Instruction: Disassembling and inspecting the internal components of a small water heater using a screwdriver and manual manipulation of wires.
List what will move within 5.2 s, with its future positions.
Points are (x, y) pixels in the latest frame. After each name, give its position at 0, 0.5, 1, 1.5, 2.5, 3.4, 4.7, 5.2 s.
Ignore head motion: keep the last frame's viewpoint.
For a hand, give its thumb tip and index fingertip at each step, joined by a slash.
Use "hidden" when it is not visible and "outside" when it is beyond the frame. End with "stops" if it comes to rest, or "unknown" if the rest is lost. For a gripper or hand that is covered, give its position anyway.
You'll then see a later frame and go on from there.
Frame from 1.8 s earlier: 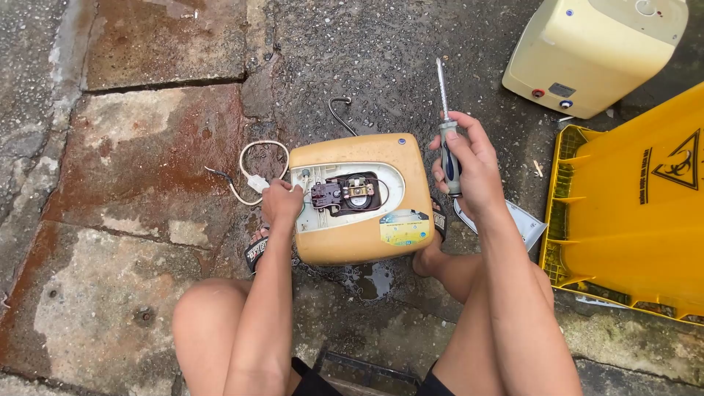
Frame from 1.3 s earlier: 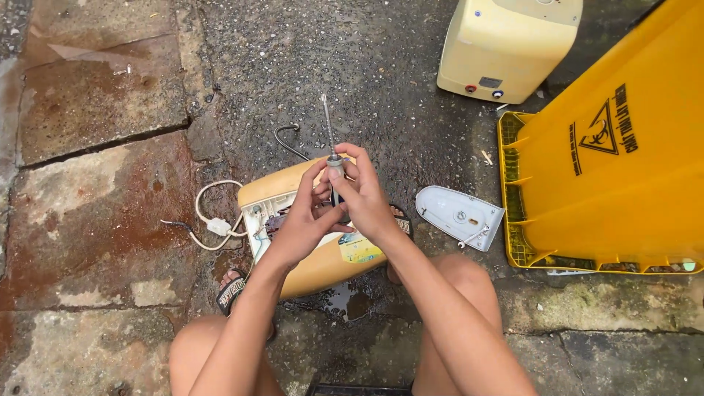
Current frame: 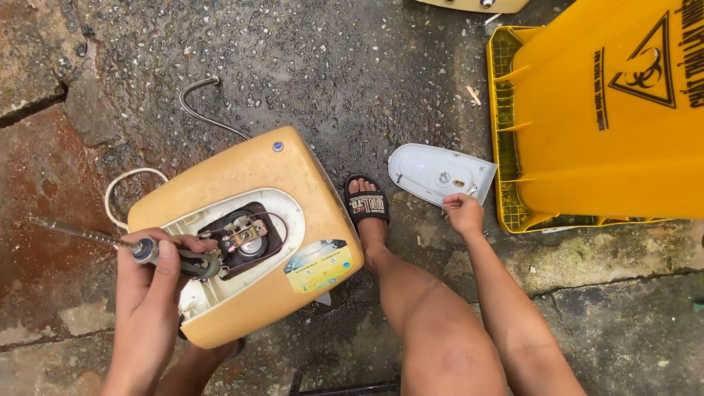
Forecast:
screwdriver with grey and black handle: (143, 250) (111, 248) outside (40, 305) (85, 301) (125, 302) (109, 328) (49, 326)
small brassy screw: hidden hidden (415, 167) (168, 178) (145, 244) (125, 236) (54, 251) outside
left hand: (165, 247)/(173, 243) (133, 246)/(144, 234) outside (43, 323)/(63, 284) (89, 326)/(92, 294) (121, 315)/(149, 294) (105, 309)/(60, 238) outside
right hand: (447, 209)/(445, 205) (435, 198)/(434, 196) (421, 167)/(417, 156) (180, 198)/(158, 154) (160, 253)/(147, 231) (131, 248)/(135, 220) (67, 301)/(70, 290) (118, 373)/(142, 291)

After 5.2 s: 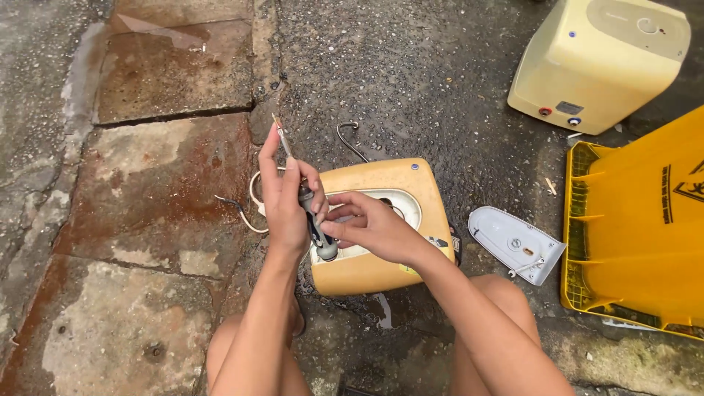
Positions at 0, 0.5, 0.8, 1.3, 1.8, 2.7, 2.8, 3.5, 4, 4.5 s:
screwdriver with grey and black handle: (304, 192) (325, 185) (336, 193) (559, 161) (655, 175) (557, 137) (509, 135) (406, 130) (406, 117) (401, 118)
small brassy screw: (275, 118) (290, 120) (292, 129) hidden hidden hidden hidden hidden hidden hidden
small dark screw: (475, 229) (475, 229) (475, 229) hidden hidden (466, 169) (405, 160) (321, 190) (318, 197) (324, 212)
left hand: (287, 160)/(273, 126) (280, 147)/(291, 127) (292, 137)/(300, 134) (467, 234)/(467, 234) (454, 235)/(449, 226) (458, 177)/(462, 170) (405, 171)/(406, 162) (326, 199)/(315, 181) (317, 205)/(316, 191) (320, 215)/(325, 212)
right hand: (326, 231)/(328, 204) (337, 228)/(336, 210) (347, 236)/(348, 215) (524, 201)/(529, 181) (593, 196)/(599, 187) (508, 165)/(513, 153) (468, 169)/(474, 159) (379, 168)/(386, 154) (383, 160)/(389, 132) (380, 164)/(386, 135)

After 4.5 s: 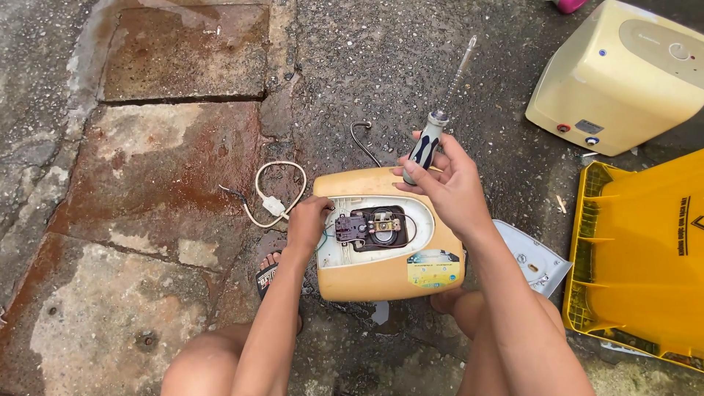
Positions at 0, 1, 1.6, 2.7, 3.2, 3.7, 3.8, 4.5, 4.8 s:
screwdriver with grey and black handle: (438, 118) (426, 124) (395, 141) (377, 198) (376, 201) (371, 203) (370, 203) (368, 205) (356, 190)
right hand: (409, 166)/(416, 135) (405, 169)/(410, 140) (394, 182)/(393, 156) (400, 215)/(395, 200) (400, 216)/(393, 201) (397, 214)/(390, 198) (397, 214)/(391, 198) (397, 215)/(396, 204) (382, 194)/(371, 183)

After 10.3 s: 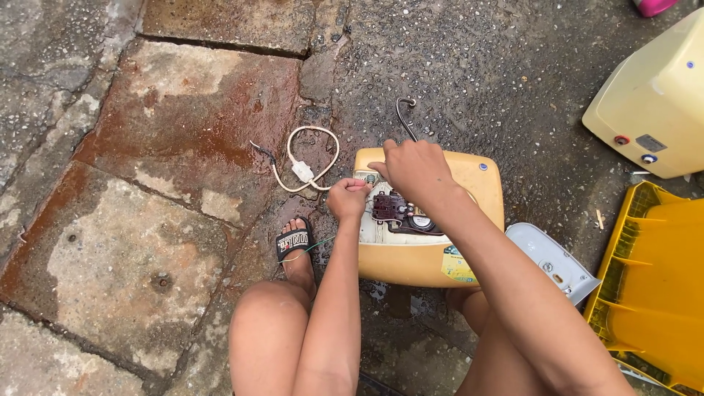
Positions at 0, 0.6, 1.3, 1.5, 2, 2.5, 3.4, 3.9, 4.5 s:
left hand: (368, 189)/(363, 186) (368, 190)/(363, 186) (370, 189)/(364, 186) (370, 188)/(364, 186) (370, 189)/(364, 186) (397, 178)/(384, 166) (390, 174)/(384, 156) stops
right hand: (379, 166)/(399, 158) (379, 167)/(395, 160) (379, 166)/(406, 161) (389, 171)/(397, 160) (388, 171)/(383, 157) (374, 159)/(395, 153) (379, 160)/(390, 162) (385, 161)/(388, 150) (376, 155)/(386, 152)

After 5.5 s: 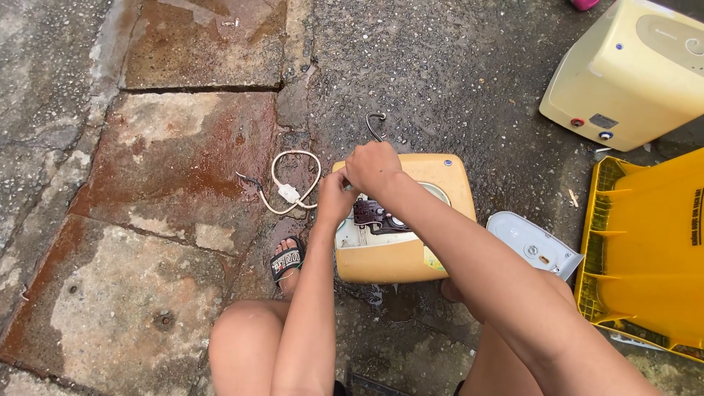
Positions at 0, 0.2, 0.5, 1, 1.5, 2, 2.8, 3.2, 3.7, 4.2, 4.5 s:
left hand: (360, 186)/(360, 182) (356, 190)/(361, 181) (351, 195)/(346, 170) (343, 203)/(346, 195) stops
right hand: (354, 168)/(363, 164) (356, 172)/(355, 165) (348, 174)/(361, 164) (359, 171)/(372, 160) (358, 171)/(355, 162) (355, 168)/(350, 169) (353, 181)/(361, 172) (360, 179)/(363, 171) (370, 176)/(370, 174) (363, 176)/(370, 173) (361, 177)/(361, 176)

